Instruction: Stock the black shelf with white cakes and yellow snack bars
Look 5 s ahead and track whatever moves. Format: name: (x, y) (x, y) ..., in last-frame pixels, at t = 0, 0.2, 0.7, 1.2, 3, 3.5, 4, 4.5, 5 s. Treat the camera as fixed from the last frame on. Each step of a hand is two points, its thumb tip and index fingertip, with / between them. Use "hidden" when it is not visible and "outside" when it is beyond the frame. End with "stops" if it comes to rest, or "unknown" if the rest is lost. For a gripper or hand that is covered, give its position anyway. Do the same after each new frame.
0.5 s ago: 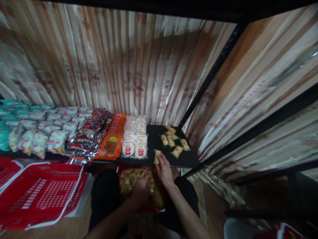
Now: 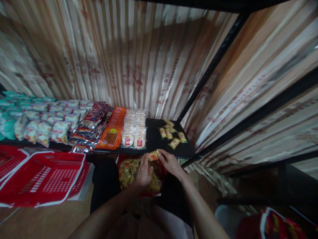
yellow snack bar with red label: (153, 157) (153, 162) (157, 155) (162, 141) hidden (148, 115) stops
left hand: (150, 167)/(148, 155) (150, 168)/(150, 160) (151, 156)/(150, 151) (158, 140)/(163, 140) unknown
right hand: (159, 154)/(155, 151) (158, 158)/(154, 156) (163, 153)/(160, 150) (163, 142)/(162, 136) unknown

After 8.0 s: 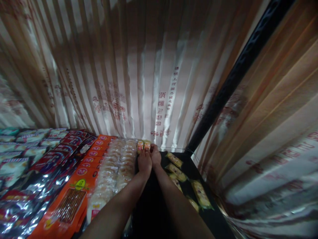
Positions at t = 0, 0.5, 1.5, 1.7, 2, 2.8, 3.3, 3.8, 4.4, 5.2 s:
yellow snack bar with red label: hidden hidden hidden hidden hidden hidden outside outside (149, 166) (154, 147)
left hand: (146, 153)/(147, 151) (147, 153)/(148, 151) outside/(154, 228) outside outside outside outside outside (149, 173)/(142, 163) unknown
right hand: (148, 149)/(150, 146) (149, 150)/(150, 148) (150, 233)/(144, 212) outside outside outside/(120, 238) outside outside (153, 180)/(153, 178) (154, 150)/(157, 149)

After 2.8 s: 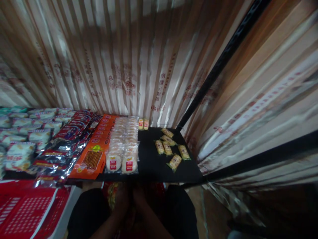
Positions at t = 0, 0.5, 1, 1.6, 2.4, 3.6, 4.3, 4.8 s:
yellow snack bar with red label: hidden (136, 196) (144, 193) (150, 136) (153, 124) stops
left hand: (127, 189)/(130, 182) (135, 204)/(136, 198) (143, 199)/(146, 193) (151, 139)/(145, 133) unknown
right hand: (132, 186)/(129, 181) (141, 201)/(139, 191) (150, 205)/(143, 189) (153, 142)/(153, 142) (153, 125)/(155, 126) (159, 142)/(155, 134) (129, 201)/(123, 198) unknown

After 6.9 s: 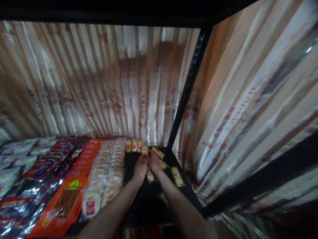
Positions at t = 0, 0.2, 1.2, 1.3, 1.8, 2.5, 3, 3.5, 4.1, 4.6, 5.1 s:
yellow snack bar with red label: (145, 151) (145, 150) (145, 145) stops
left hand: (145, 158)/(145, 154) (145, 155)/(146, 152) (144, 152)/(143, 149) (144, 151)/(143, 149) (145, 156)/(146, 155) outside/(130, 238) (103, 238)/(107, 228) (98, 237)/(102, 236) outside/(109, 231) outside outside
right hand: (147, 154)/(146, 152) (147, 152)/(146, 151) (147, 149)/(148, 145) (148, 149)/(147, 146) (150, 156)/(145, 150) outside/(126, 235) outside/(108, 233) outside/(107, 229) outside outside outside/(148, 230)

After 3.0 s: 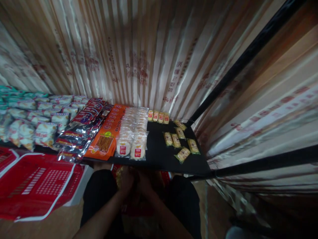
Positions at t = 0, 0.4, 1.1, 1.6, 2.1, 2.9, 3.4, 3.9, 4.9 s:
yellow snack bar with red label: hidden hidden hidden (153, 189) (163, 182) (171, 143) (172, 126) (176, 122) (173, 118)
left hand: (129, 171)/(131, 167) (124, 171)/(126, 171) (130, 175)/(133, 169) (147, 196)/(153, 187) (153, 195)/(160, 182) (169, 147)/(169, 146) (172, 129)/(172, 128) (177, 125)/(178, 125) (173, 125)/(172, 121)
right hand: (137, 177)/(133, 170) (132, 174)/(130, 168) (137, 174)/(133, 174) (155, 191)/(152, 186) (169, 188)/(168, 173) (174, 145)/(173, 142) (174, 127)/(172, 125) (178, 123)/(176, 123) (175, 120)/(176, 119)

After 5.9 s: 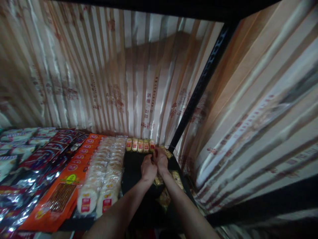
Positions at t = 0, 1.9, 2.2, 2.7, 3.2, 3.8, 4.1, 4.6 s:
yellow snack bar with red label: hidden hidden hidden outside outside (137, 217) (139, 210) (142, 199)
left hand: (151, 162)/(152, 155) (101, 236)/(104, 235) outside/(109, 235) outside outside/(126, 228) (137, 220)/(136, 195) (135, 207)/(134, 194) (136, 199)/(138, 199)

